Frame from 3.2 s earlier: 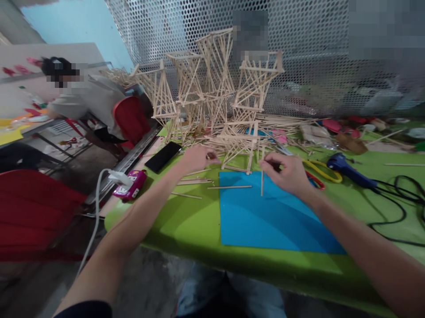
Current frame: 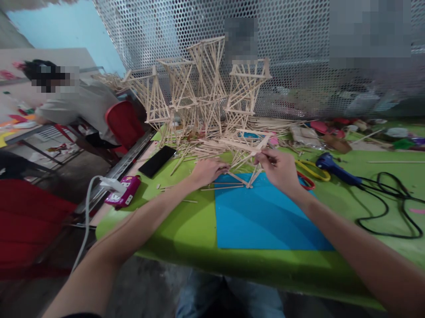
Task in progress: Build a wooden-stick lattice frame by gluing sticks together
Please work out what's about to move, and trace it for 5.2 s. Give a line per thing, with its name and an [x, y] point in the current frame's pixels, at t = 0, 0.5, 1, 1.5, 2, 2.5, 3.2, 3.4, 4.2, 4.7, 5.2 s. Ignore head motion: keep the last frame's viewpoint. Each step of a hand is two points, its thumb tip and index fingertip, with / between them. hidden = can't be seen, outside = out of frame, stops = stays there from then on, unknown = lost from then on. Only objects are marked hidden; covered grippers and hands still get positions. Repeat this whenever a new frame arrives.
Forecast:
small wooden-stick lattice frame: [243, 158] [244, 158] [244, 158] [244, 158] [244, 158] [244, 158] [245, 157] [245, 157] [234, 150] stops
thin wooden stick: [246, 163] [244, 163] [244, 163] [244, 162] [244, 161] [245, 160] [246, 160] [246, 160] [251, 168] [266, 192] [266, 192]
left hand: [228, 168]/[230, 168] [229, 170]/[231, 168] [229, 170]/[231, 168] [229, 170]/[231, 168] [228, 169]/[230, 169] [228, 168]/[230, 169] [228, 169]/[230, 168] [228, 169]/[230, 168] [204, 165]/[203, 165] [189, 188]/[188, 186] [189, 187]/[186, 186]
right hand: [256, 154]/[254, 164] [254, 156]/[251, 164] [256, 156]/[250, 162] [257, 154]/[250, 160] [257, 154]/[252, 162] [264, 151]/[262, 161] [262, 152]/[263, 162] [262, 152]/[262, 161] [257, 164]/[258, 165] [271, 162]/[273, 164] [251, 180]/[248, 181]

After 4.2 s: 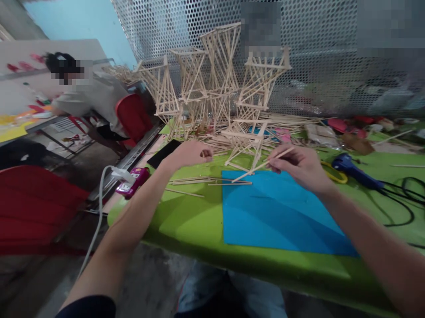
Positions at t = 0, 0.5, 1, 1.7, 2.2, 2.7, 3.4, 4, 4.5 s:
small wooden-stick lattice frame: [244, 147] [244, 147] [244, 147] [244, 147] [243, 146] [251, 151] stops
thin wooden stick: [227, 180] [227, 180] [227, 180] [230, 173] [270, 150] [252, 155] stops
thin wooden stick: [263, 165] [277, 191] stops
left hand: [212, 160]/[211, 160] [196, 182]/[195, 180] [196, 182]/[193, 180] [218, 179]/[217, 181] [233, 162]/[230, 158] [237, 166]/[236, 165] stops
right hand: [269, 162]/[270, 163] [283, 161]/[285, 163] [260, 178]/[258, 179] [245, 178]/[241, 177] [273, 148]/[270, 153] [264, 150]/[260, 156] [262, 154]/[256, 156] [269, 153]/[264, 159] [270, 153]/[263, 157]

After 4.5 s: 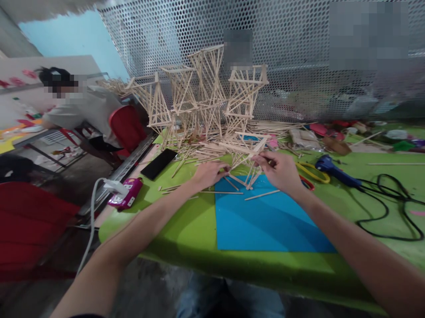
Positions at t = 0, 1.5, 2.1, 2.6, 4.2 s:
right hand: [257, 158]/[251, 162] [256, 158]/[259, 166] [260, 156]/[261, 166] [259, 158]/[261, 168] [259, 159]/[259, 164]

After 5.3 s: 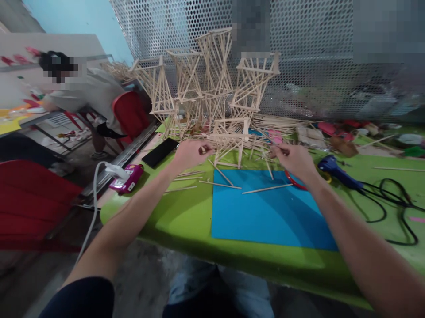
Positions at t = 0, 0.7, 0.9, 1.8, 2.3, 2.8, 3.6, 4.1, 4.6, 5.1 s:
red and yellow handled scissors: [294, 177] [294, 177] [294, 177] [294, 177] [291, 162] [289, 158] [250, 165] stops
thin wooden stick: [267, 163] [255, 163] [255, 163] [255, 163] [255, 163] [255, 163] hidden hidden hidden hidden
thin wooden stick: [268, 189] [274, 174] [249, 161] [242, 170] [231, 158] [227, 151] [214, 156] [217, 157] stops
left hand: [212, 151]/[210, 151] [223, 166]/[221, 170] [241, 176]/[243, 167] [240, 174]/[246, 169] [231, 163]/[237, 157] [229, 157]/[234, 155] [224, 160]/[228, 164] [226, 160]/[226, 168] [226, 163]/[227, 171] [228, 160]/[229, 168]
right hand: [273, 148]/[272, 154] [271, 180]/[275, 180] [259, 173]/[263, 180] [272, 156]/[279, 159] [299, 172]/[303, 169] [291, 161]/[308, 167] [242, 179]/[259, 169] [242, 178]/[258, 171] [241, 179]/[252, 165] [253, 176]/[260, 176]

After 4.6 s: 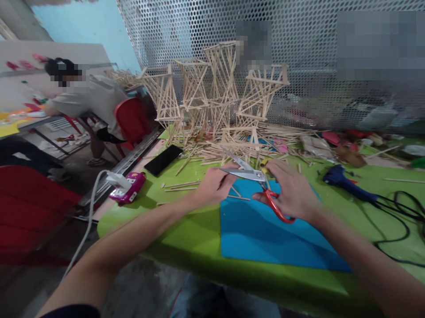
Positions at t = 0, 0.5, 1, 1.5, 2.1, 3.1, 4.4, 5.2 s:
left hand: [236, 173]/[236, 182] [239, 171]/[239, 179] [240, 168]/[243, 175] [239, 167]/[241, 175] [235, 173]/[239, 174] [239, 172]/[240, 178] [239, 173]/[241, 179] [232, 169]/[235, 172]
right hand: [252, 191]/[263, 176] [264, 187]/[272, 188] [261, 191]/[272, 196] [255, 190]/[271, 194] [254, 188]/[265, 176] [259, 191]/[273, 194] [264, 185]/[274, 186] [254, 186]/[269, 180]

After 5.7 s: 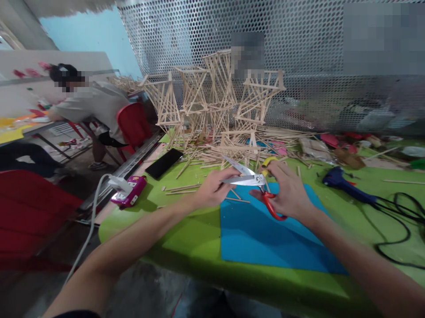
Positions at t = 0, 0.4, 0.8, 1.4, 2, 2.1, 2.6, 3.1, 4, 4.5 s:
left hand: [236, 181]/[240, 182] [235, 183]/[242, 182] [232, 184]/[243, 182] [236, 176]/[235, 184] [237, 172]/[239, 179] [235, 170]/[238, 177] [238, 178]/[237, 185] [236, 182]/[241, 184] [233, 181]/[241, 184] [237, 177]/[239, 185]
right hand: [255, 187]/[263, 177] [251, 190]/[259, 179] [253, 188]/[266, 181] [263, 191]/[272, 190] [250, 194]/[275, 198] [252, 187]/[275, 197] [255, 188]/[264, 180] [253, 187]/[262, 177] [253, 190]/[267, 188] [252, 192]/[272, 196]

